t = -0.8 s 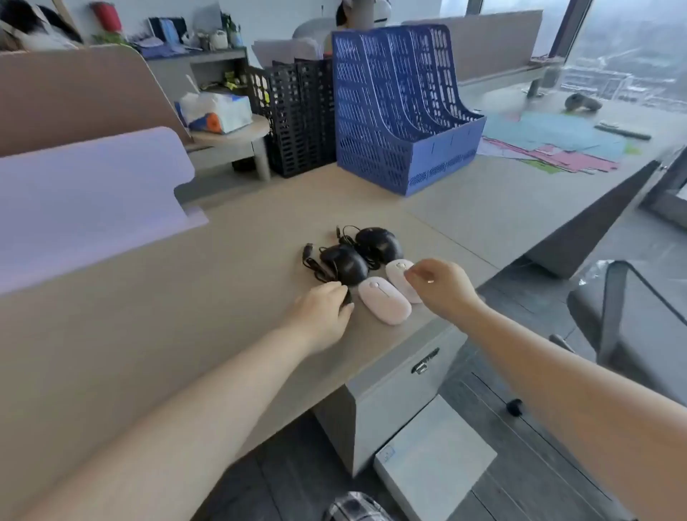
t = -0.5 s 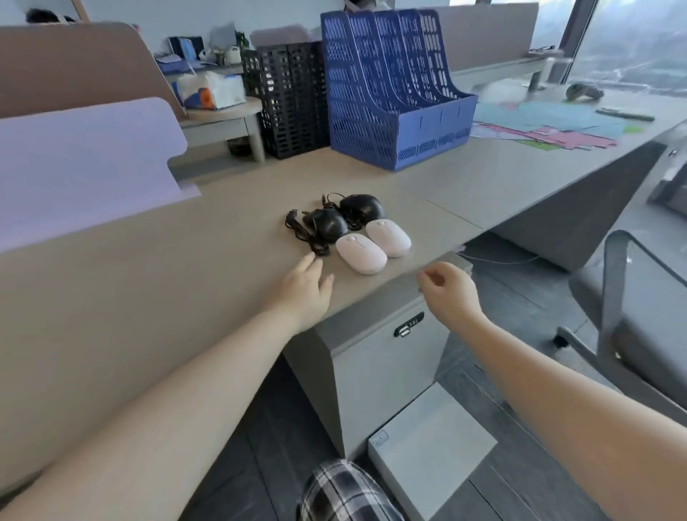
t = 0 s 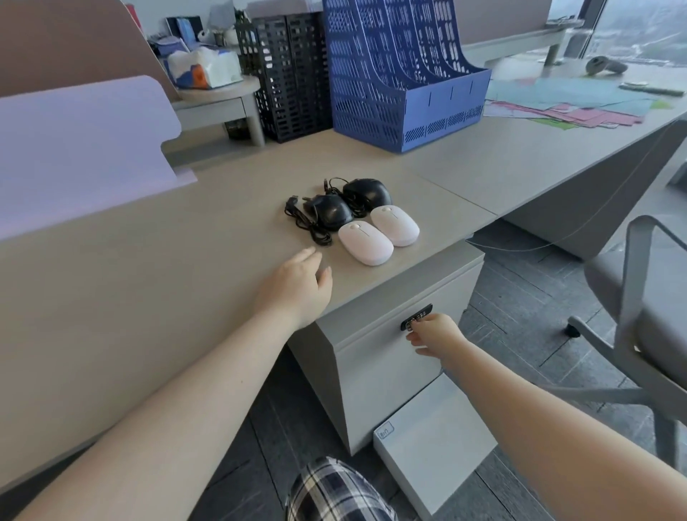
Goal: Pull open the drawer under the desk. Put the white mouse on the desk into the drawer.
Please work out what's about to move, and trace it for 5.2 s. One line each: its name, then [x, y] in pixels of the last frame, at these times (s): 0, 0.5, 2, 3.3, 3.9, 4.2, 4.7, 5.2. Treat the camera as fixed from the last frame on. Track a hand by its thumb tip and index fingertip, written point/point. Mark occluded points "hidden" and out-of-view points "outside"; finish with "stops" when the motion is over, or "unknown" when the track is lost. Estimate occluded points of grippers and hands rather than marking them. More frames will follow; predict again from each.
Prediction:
grey cabinet drawer: [408, 325] [418, 337] [478, 401] stops
white wireless mouse: [365, 243] [365, 243] [365, 243] [392, 246] [437, 362] [432, 367] [431, 364] [417, 361]
white wireless mouse: [394, 226] [394, 226] [394, 226] [423, 228] [463, 334] [444, 344] [441, 341] [446, 347]
left hand: [325, 268]/[319, 252] [325, 268]/[318, 248] [319, 280]/[315, 259] [417, 268]/[375, 206] [465, 385]/[428, 321] [452, 387]/[420, 324] [451, 382]/[419, 323] [443, 278]/[436, 280]
right hand: [415, 326]/[411, 330] [431, 341]/[430, 346] [514, 400]/[537, 433] [412, 238]/[436, 201] [460, 348]/[469, 323] [441, 357]/[447, 326] [439, 347]/[444, 327] [461, 278]/[466, 293]

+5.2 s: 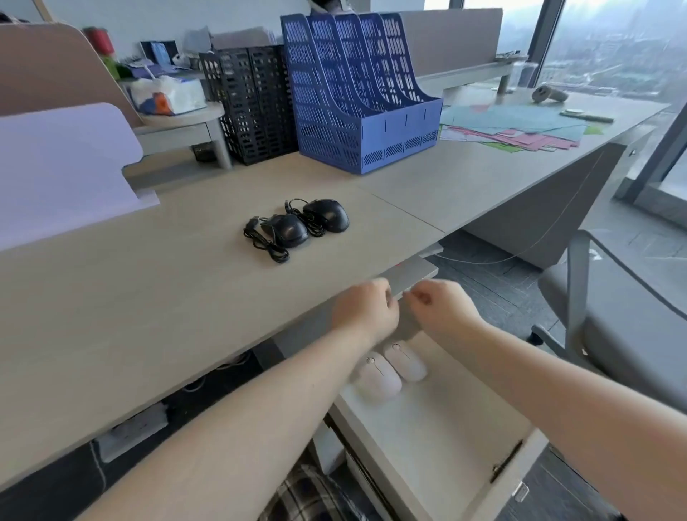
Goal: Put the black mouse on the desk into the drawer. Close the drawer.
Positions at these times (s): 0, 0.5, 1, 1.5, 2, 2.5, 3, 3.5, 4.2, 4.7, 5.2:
grey cabinet drawer: [440, 419] [440, 419] [440, 419] [440, 419] [440, 419] [440, 419] [440, 419] [440, 419] [419, 406] [385, 381] [369, 349]
black wired mouse: [286, 230] [286, 230] [291, 225] [327, 245] [461, 386] [448, 434] [454, 441] [450, 471] [450, 471] [450, 471] hidden
black wired mouse: [325, 216] [325, 216] [320, 211] [366, 223] [461, 339] [447, 395] [443, 402] [456, 412] [456, 412] [456, 412] hidden
left hand: [391, 294]/[387, 295] [315, 256]/[279, 217] [315, 241]/[295, 213] [349, 263]/[330, 230] [471, 396]/[438, 349] [452, 453]/[423, 413] [461, 472]/[418, 412] [443, 412]/[416, 385] [351, 279]/[334, 256] [336, 256]/[323, 242] [337, 249]/[327, 232]
right hand: [410, 292]/[415, 306] [338, 229]/[351, 203] [318, 222]/[330, 193] [367, 233]/[378, 213] [462, 353]/[462, 324] [454, 416]/[449, 380] [453, 429]/[441, 386] [478, 398]/[484, 408] [527, 388]/[526, 368] [464, 337]/[488, 308] [411, 311]/[403, 316]

